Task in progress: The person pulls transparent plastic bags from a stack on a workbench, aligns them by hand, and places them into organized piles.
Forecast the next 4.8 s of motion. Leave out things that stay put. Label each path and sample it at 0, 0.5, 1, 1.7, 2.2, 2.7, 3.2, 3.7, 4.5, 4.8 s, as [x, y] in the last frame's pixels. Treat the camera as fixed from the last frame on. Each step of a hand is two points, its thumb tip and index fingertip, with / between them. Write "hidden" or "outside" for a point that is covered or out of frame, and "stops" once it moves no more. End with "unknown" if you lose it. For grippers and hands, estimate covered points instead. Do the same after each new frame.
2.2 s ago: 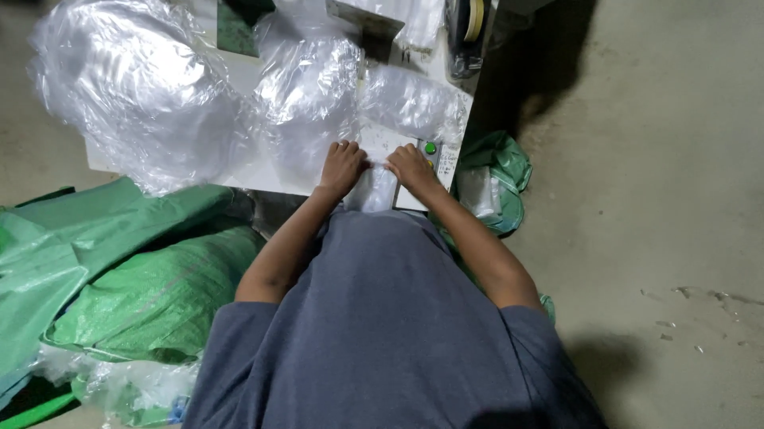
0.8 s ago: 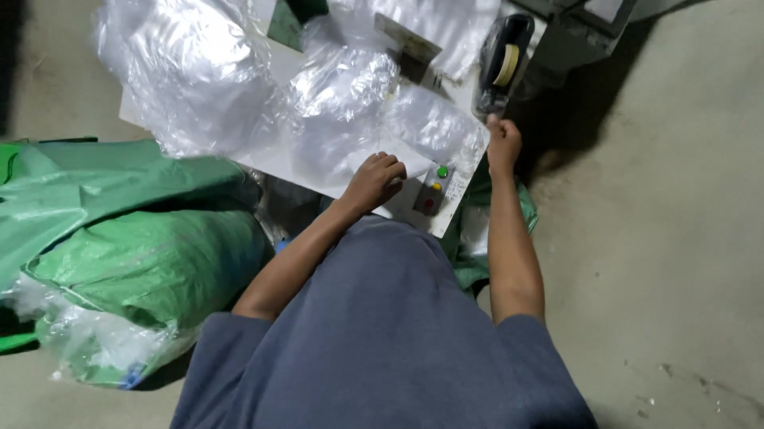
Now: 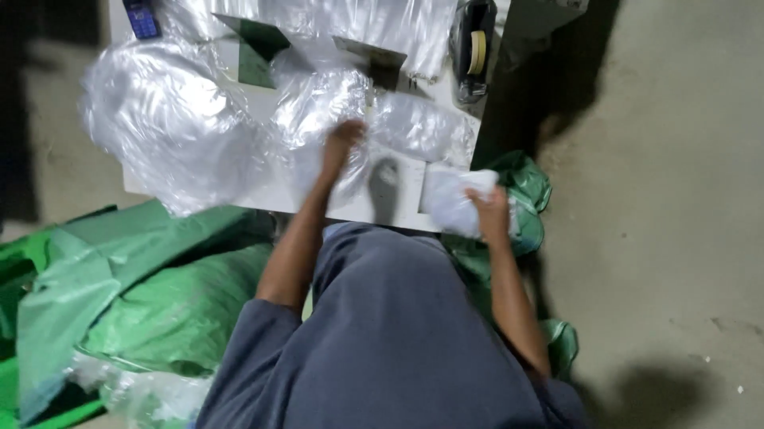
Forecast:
folded packet of clear plastic bags: [460, 200] [495, 197] stops
stack of clear plastic bags: [322, 125] [322, 125] [322, 125] [322, 125] [356, 163] [391, 214] [392, 175] [403, 154] [461, 148] [488, 159]
folded bundle of clear plastic bags: [420, 127] [420, 127] [420, 127] [420, 127] [420, 127] [420, 127] [420, 127] [415, 122] [408, 114] [435, 124]
blue keypad mobile phone: [141, 17] [138, 7] outside [140, 10] stops
left hand: [351, 134]/[357, 128] [151, 31]/[127, 11] [166, 31]/[140, 16] [296, 119]/[274, 113] [327, 195]/[325, 185] [356, 209]/[344, 176] [331, 143]/[336, 137] [342, 147]/[349, 151] [405, 108]/[410, 104] [404, 126]/[403, 114]
right hand: [464, 194]/[478, 193] [461, 219]/[475, 211] [385, 175]/[392, 162] [349, 156]/[373, 149] [379, 165]/[369, 166] [400, 216]/[391, 198] [418, 181]/[422, 176] [426, 141]/[425, 141] [446, 164]/[465, 163] [481, 172]/[507, 185]

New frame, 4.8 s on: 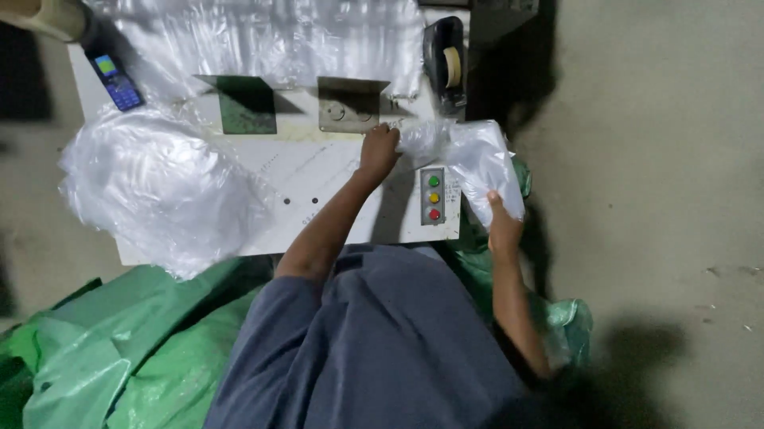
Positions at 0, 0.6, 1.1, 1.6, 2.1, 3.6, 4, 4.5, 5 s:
stack of clear plastic bags: [483, 167] [389, 160] [387, 169] [365, 200] [375, 206] [428, 152] stops
folded bundle of clear plastic bags: [424, 141] [392, 206] [361, 195] [367, 203] [376, 209] [428, 152] stops
stack of clear plastic bags: hidden hidden hidden hidden hidden [382, 48] [456, 65] [393, 158] [380, 238]
stack of clear plastic bags: hidden hidden hidden hidden hidden [215, 60] [288, 109] [320, 179] [304, 167]
left hand: [397, 149]/[394, 138] [365, 192]/[359, 172] [355, 215]/[356, 212] [362, 211]/[355, 186] [366, 219]/[359, 190] [161, 52]/[146, 51] [311, 157]/[316, 144] [353, 243]/[344, 213] [358, 247]/[346, 250]
right hand: [484, 183]/[508, 188] [410, 173]/[415, 165] [414, 181]/[409, 173] [367, 203]/[366, 176] [362, 207]/[392, 210] [410, 68]/[430, 59] [462, 87]/[487, 65] [418, 194]/[429, 176] [396, 239]/[387, 234]

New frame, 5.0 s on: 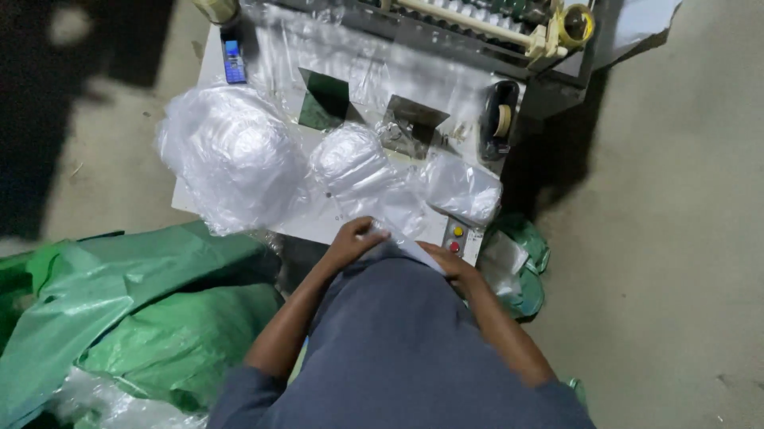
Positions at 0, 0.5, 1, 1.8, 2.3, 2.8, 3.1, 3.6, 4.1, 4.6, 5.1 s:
stack of clear plastic bags: [406, 244] [409, 200] [415, 196] [443, 203] [397, 207] [409, 222] [418, 220] [405, 242] stops
stack of clear plastic bags: [362, 176] [362, 176] [362, 176] [362, 176] [362, 176] [362, 176] [362, 176] [368, 180] [363, 182] [419, 252] [417, 215]
left hand: [387, 240]/[374, 242] [386, 202]/[368, 191] [409, 212]/[397, 183] [331, 207]/[314, 202] [367, 191]/[371, 205] [421, 218]/[420, 215] [474, 241]/[473, 238] [347, 197]/[327, 197] [366, 209]/[356, 193] [415, 231]/[404, 231] [402, 210]/[376, 195]
right hand: [418, 251]/[410, 249] [414, 201]/[433, 190] [406, 212]/[412, 199] [424, 213]/[439, 211] [402, 211]/[414, 201] [425, 223]/[430, 212] [433, 232]/[429, 227] [397, 168]/[417, 158] [392, 200]/[389, 196] [425, 243]/[417, 245] [424, 218]/[430, 218]

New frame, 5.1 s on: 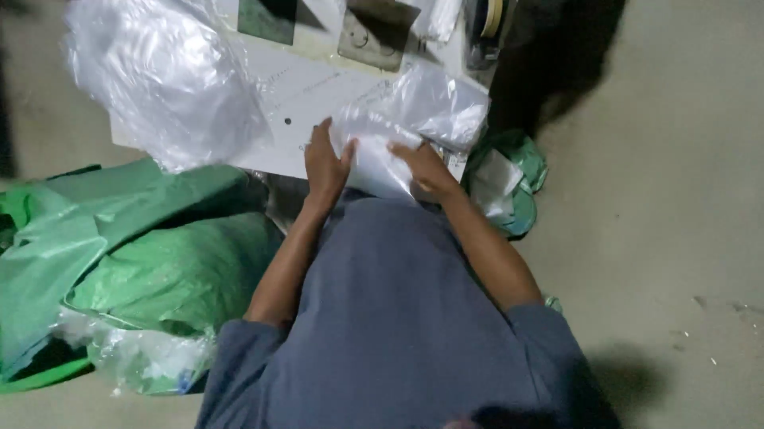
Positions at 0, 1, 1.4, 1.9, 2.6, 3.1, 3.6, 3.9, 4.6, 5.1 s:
stack of clear plastic bags: [375, 174] [369, 169] [359, 165] [365, 167] [362, 153] [357, 153] [348, 150] [344, 157] [366, 152] [361, 101]
stack of clear plastic bags: [376, 153] [377, 139] [351, 159] [356, 161] [350, 140] [344, 139] [333, 138] [329, 145] [355, 146] [358, 93]
single clear plastic bag: hidden hidden hidden hidden [225, 126] [245, 124] [268, 122] [288, 127] [330, 116] [357, 94]
left hand: [358, 148]/[330, 132] [336, 172]/[334, 165] [361, 177]/[352, 146] [363, 172]/[352, 140] [258, 142]/[251, 139] [234, 124]/[235, 125] [270, 124]/[267, 132] [272, 116]/[277, 120] [346, 113]/[350, 111] [394, 125]/[396, 123]
right hand: [388, 154]/[399, 152] [396, 156]/[399, 134] [368, 168]/[376, 142] [354, 161]/[391, 147] [342, 177]/[350, 150] [339, 170]/[350, 148] [338, 162]/[348, 142] [342, 158]/[350, 142] [372, 146]/[383, 134] [383, 129]/[381, 131]

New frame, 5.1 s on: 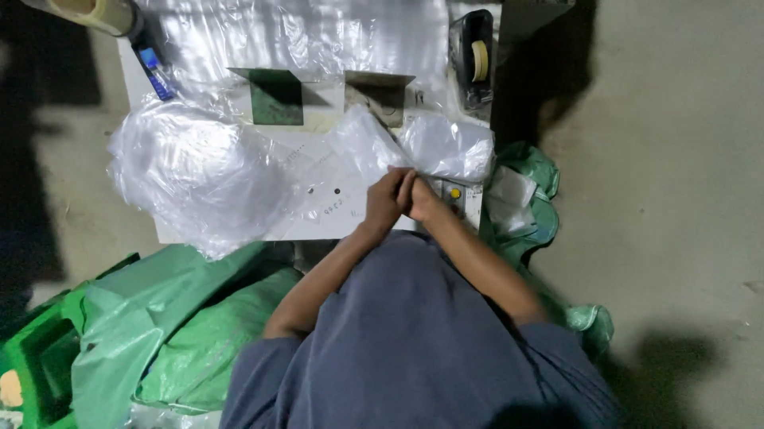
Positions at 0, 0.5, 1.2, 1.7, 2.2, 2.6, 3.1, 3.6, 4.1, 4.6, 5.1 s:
stack of clear plastic bags: [374, 149] [378, 182] [382, 206] [379, 210] [385, 212] [395, 195] [406, 206] [405, 204] [413, 208] [528, 204] [520, 198]
stack of clear plastic bags: [374, 149] [378, 182] [382, 206] [379, 210] [385, 212] [395, 195] [406, 206] [405, 204] [413, 208] [528, 204] [520, 198]
single clear plastic bag: [370, 145] [378, 179] [382, 204] [379, 208] [385, 212] [394, 195] [406, 206] [405, 204] [413, 208] [528, 204] [518, 198]
left hand: [413, 171]/[414, 169] [377, 192]/[377, 172] [371, 194]/[370, 179] [376, 187]/[376, 179] [382, 193]/[375, 185] [390, 187]/[383, 184] [403, 195]/[404, 192] [413, 200]/[411, 197] [421, 195]/[422, 194] [465, 152]/[468, 135] [458, 159]/[458, 129]
right hand: [398, 170]/[396, 170] [386, 186]/[391, 173] [380, 196]/[383, 162] [382, 198]/[382, 172] [390, 190]/[390, 177] [491, 79]/[496, 89] [484, 109]/[484, 124] [489, 116]/[488, 128] [436, 181]/[432, 193] [544, 216]/[563, 208] [463, 137]/[489, 156]

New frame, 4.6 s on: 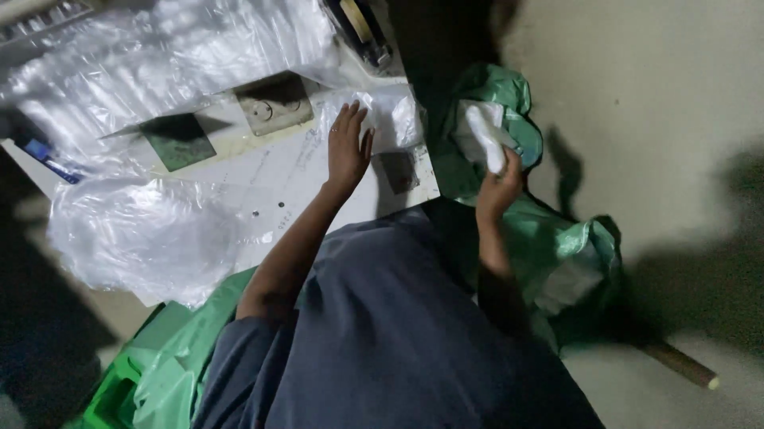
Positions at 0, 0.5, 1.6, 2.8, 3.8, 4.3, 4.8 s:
stack of clear plastic bags: [380, 119] [374, 120] [375, 171] [354, 181] [383, 118] [375, 117] [375, 117]
folded bundle of clear plastic bags: [380, 119] [374, 120] [375, 171] [354, 181] [383, 118] [375, 117] [375, 117]
single clear plastic bag: hidden hidden [241, 208] [316, 164] [383, 118] [375, 117] [375, 117]
stack of clear plastic bags: hidden hidden hidden [109, 112] [109, 112] [89, 93] outside
stack of clear plastic bags: hidden hidden hidden [253, 45] [253, 45] [248, 36] [282, 5]
left hand: [372, 131]/[366, 112] [376, 134]/[364, 103] [254, 214]/[254, 220] [319, 161]/[319, 163] [278, 145]/[289, 137] [61, 153]/[106, 153] [64, 132]/[69, 139]
right hand: [486, 161]/[501, 147] [376, 107]/[418, 110] [383, 170]/[386, 147] [365, 189]/[370, 173] [416, 116]/[419, 93] [302, 20]/[328, 33] [304, 20]/[355, 5]

